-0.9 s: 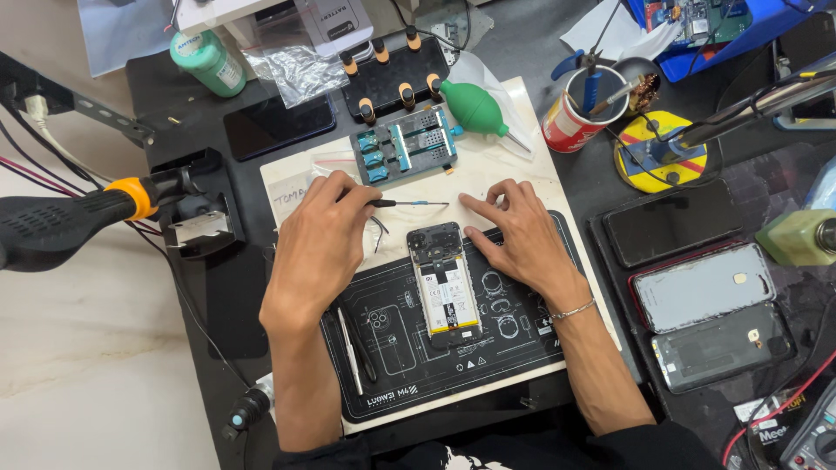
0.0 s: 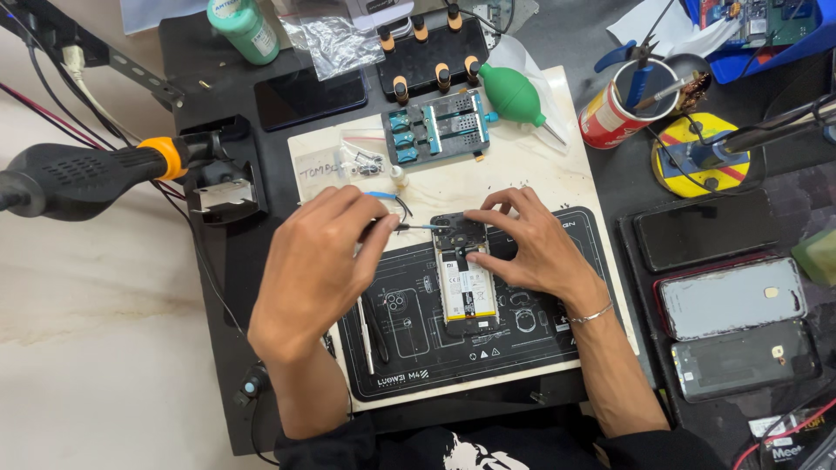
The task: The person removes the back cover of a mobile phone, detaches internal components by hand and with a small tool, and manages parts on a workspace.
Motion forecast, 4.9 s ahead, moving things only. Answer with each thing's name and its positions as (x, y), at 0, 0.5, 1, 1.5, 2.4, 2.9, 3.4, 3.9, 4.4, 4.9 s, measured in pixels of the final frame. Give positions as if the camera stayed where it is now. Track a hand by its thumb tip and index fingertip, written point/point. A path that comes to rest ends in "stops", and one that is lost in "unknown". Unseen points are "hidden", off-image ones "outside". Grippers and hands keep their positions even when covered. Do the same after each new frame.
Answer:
small precision screwdriver with black handle: (401, 227) (395, 226) (381, 219) (376, 224) (388, 220) (407, 218) (407, 220) (415, 223) hidden hidden
left hand: (393, 220)/(379, 219) (390, 219)/(376, 220) (369, 210)/(355, 214) (370, 213)/(356, 214) (386, 215)/(374, 214) (400, 221)/(395, 212) (402, 215)/(398, 202) (406, 204)/(405, 197) (403, 197)/(409, 197) (418, 211)/(422, 204)
right hand: (472, 261)/(467, 215) (475, 266)/(472, 210) (478, 266)/(472, 209) (469, 271)/(462, 216) (496, 292)/(462, 219) (485, 281)/(466, 209) (476, 278)/(451, 220) (477, 277)/(453, 225) (472, 291)/(453, 227) (473, 289)/(453, 231)

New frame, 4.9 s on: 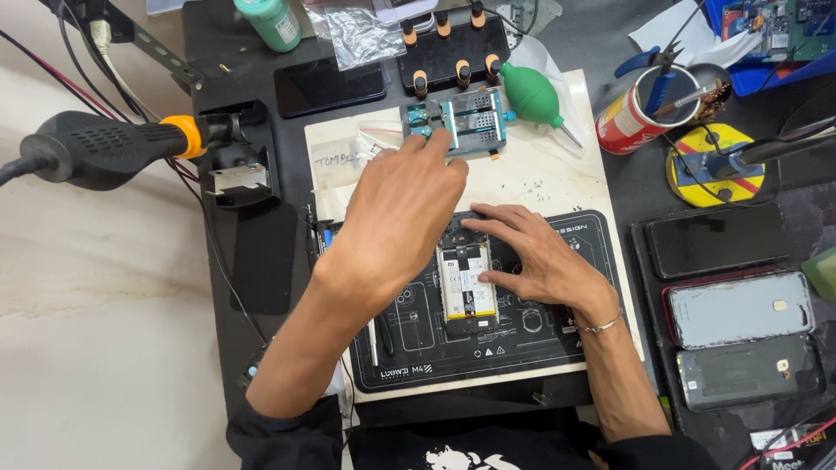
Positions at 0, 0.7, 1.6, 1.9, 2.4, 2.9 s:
left hand: (434, 199)/(439, 191) (422, 194)/(430, 179) (427, 190)/(429, 179) (426, 202)/(432, 187) (425, 212)/(431, 198) (428, 201)/(438, 173)

